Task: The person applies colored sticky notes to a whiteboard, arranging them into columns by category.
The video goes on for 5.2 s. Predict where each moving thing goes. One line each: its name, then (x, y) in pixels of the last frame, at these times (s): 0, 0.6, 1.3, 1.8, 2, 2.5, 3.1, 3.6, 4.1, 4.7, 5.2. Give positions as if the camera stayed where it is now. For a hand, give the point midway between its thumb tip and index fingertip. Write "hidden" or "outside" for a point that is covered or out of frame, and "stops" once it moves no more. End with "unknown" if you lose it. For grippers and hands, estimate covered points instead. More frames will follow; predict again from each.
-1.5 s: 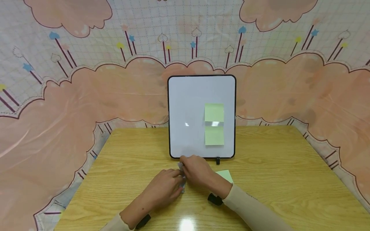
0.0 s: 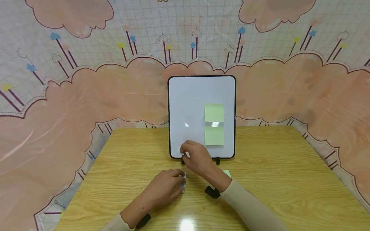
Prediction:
light blue sticky note strip: (182, 153) (182, 146) (182, 139) (183, 136) stops
right hand: (178, 154) (177, 149) (178, 142) (180, 138) (180, 138) stops

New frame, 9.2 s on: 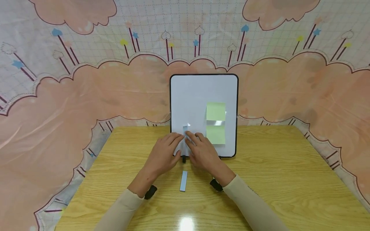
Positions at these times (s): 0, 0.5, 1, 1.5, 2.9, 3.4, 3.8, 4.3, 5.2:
left hand: (178, 144) (179, 139) stops
right hand: (184, 146) (184, 145) (184, 144) (184, 145) (184, 146) (184, 145) (183, 146) (182, 149) (182, 156)

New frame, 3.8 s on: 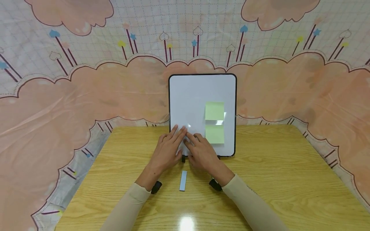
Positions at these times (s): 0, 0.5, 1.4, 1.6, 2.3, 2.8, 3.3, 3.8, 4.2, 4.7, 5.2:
left hand: (180, 139) (179, 143) (180, 154) (179, 156) (180, 161) (179, 165) (179, 169) (178, 174) (178, 178) stops
right hand: (183, 147) (182, 150) (181, 157) (180, 159) (180, 163) (181, 167) (181, 170) (182, 172) (182, 176) (182, 181) (181, 184)

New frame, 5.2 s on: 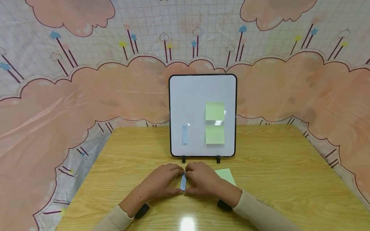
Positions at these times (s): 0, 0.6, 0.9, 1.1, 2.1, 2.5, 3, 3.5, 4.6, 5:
light blue sticky note strip: (183, 182) (183, 182) (183, 182) (183, 182) (183, 179) (183, 178) (183, 178) (185, 176) (184, 170) (184, 168)
right hand: (182, 185) (181, 182) (182, 182) (182, 182) (182, 181) (181, 181) (180, 178) (183, 175) (184, 170) (183, 169)

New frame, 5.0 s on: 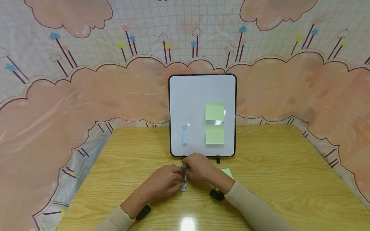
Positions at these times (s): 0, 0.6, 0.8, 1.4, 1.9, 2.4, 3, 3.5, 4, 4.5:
light blue sticky note strip: (184, 169) (184, 166) (184, 164) (184, 161) (183, 159) (184, 156) (185, 151) (184, 148) (185, 146) (186, 140)
right hand: (183, 170) (183, 167) (183, 166) (181, 163) (181, 161) (182, 158) (183, 152) (183, 150) (184, 148) (185, 142)

